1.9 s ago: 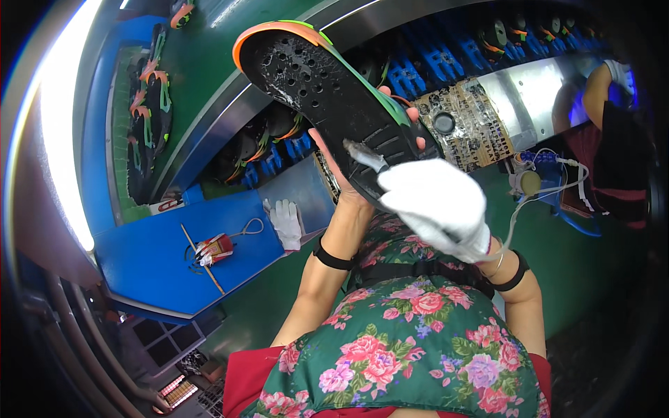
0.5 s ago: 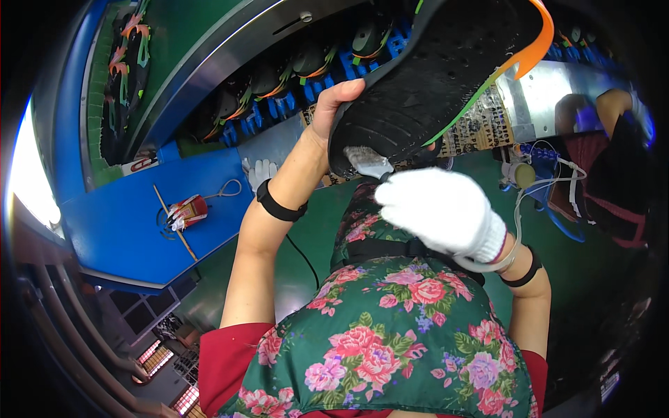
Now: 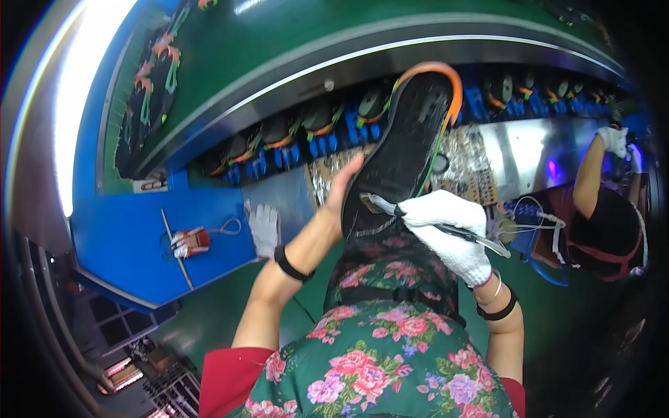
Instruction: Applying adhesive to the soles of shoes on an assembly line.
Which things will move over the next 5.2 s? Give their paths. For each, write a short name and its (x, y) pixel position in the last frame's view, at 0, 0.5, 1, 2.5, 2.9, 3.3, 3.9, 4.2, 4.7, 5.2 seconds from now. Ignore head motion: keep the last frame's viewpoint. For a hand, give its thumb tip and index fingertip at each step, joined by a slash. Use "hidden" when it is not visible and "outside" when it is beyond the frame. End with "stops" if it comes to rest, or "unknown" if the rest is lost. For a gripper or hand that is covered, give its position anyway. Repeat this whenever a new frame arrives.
glue brush with feed tube: (418, 218) (438, 212) (423, 205) (455, 193) (437, 219) (439, 204) (429, 182) (426, 184) (405, 217) (413, 217)
black shoe sole with orange heel: (402, 152) (279, 133) hidden hidden hidden hidden hidden hidden hidden hidden
black shoe sole with orange heel: hidden hidden hidden (326, 109) (399, 186) (401, 199) (407, 187) (402, 185) (387, 171) (379, 165)
left hand: (358, 151)/(406, 157) (212, 196)/(307, 130) (219, 63)/(250, 51) (329, 150)/(280, 114) (381, 232)/(396, 183) (337, 183)/(407, 176) (358, 186)/(419, 175) (352, 184)/(413, 172) (349, 174)/(411, 171) (332, 162)/(409, 165)
right hand: (414, 227)/(416, 219) (429, 221)/(433, 213) (419, 210)/(417, 195) (460, 202)/(453, 182) (428, 231)/(431, 217) (433, 211)/(433, 199) (424, 215)/(423, 200) (418, 221)/(417, 203) (409, 246)/(396, 231) (395, 247)/(385, 225)

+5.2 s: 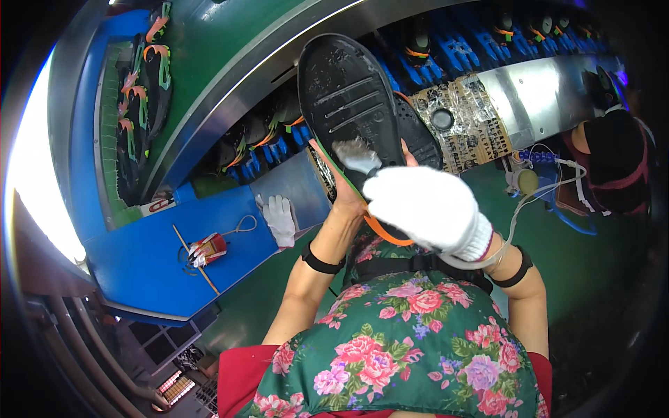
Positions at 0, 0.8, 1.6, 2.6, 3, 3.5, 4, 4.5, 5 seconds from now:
glue brush with feed tube: (395, 181) (399, 209) (409, 215) (425, 200) (428, 214) (407, 220) (451, 163) (431, 178) (423, 126)
black shoe sole with orange heel: (358, 136) (326, 125) (316, 118) (340, 108) (352, 107) (405, 124) (391, 140) (376, 144) (389, 144)
left hand: (311, 144)/(389, 129) (279, 149)/(368, 124) (253, 153)/(360, 112) (295, 130)/(373, 101) (276, 119)/(386, 93) (327, 104)/(409, 117) (372, 125)/(408, 128) (319, 151)/(372, 130) (344, 158)/(406, 133)
right hand: (382, 216)/(365, 195) (401, 227)/(389, 219) (409, 224)/(404, 218) (423, 216)/(422, 207) (421, 224)/(419, 219) (405, 243)/(391, 239) (443, 171)/(441, 161) (425, 196)/(419, 187) (420, 161)/(400, 141)

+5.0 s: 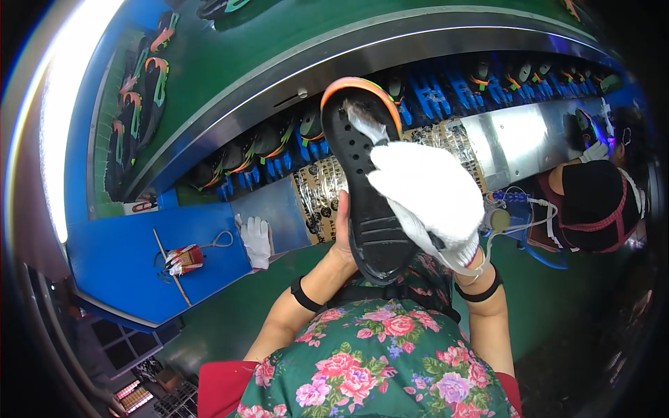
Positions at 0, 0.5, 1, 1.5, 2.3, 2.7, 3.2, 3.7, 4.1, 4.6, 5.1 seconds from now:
glue brush with feed tube: (399, 167) (377, 195) (395, 188) (376, 232) (388, 223) (380, 230) (375, 257) (417, 166) (425, 182) (402, 195) (430, 200)
black shoe sole with orange heel: (368, 180) (370, 168) (347, 151) (333, 134) (344, 137) (366, 140) (401, 150) (369, 160) (241, 154) hidden hidden
left hand: (325, 188)/(385, 171) (343, 185)/(392, 179) (308, 165)/(366, 136) (300, 147)/(381, 122) (294, 143)/(380, 125) (304, 133)/(394, 133) (334, 139)/(378, 142) (330, 153)/(378, 148) (189, 218)/(272, 146) (206, 62)/(240, 52) (234, 38)/(224, 38)
right hand: (394, 198)/(378, 180) (385, 220)/(367, 201) (390, 213)/(382, 202) (372, 253)/(364, 248) (386, 241)/(377, 234) (381, 253)/(364, 249) (377, 276)/(362, 269) (405, 170)/(398, 161) (421, 194)/(424, 182) (400, 201)/(396, 188) (424, 204)/(424, 191)

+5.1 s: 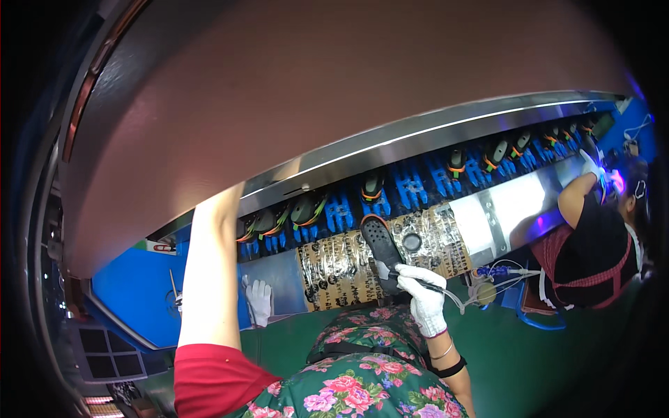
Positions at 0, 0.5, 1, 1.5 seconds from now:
glue brush with feed tube: (408, 278) (414, 268) (374, 261) (369, 238)
black shoe sole with orange heel: hidden (282, 193) (342, 243) (358, 262)
left hand: (262, 119)/(254, 115) (269, 236)/(256, 221) (342, 267)/(361, 247) (310, 261)/(366, 248)
right hand: (403, 281)/(403, 271) (414, 272)/(414, 257) (371, 272)/(372, 262) (365, 263)/(358, 253)

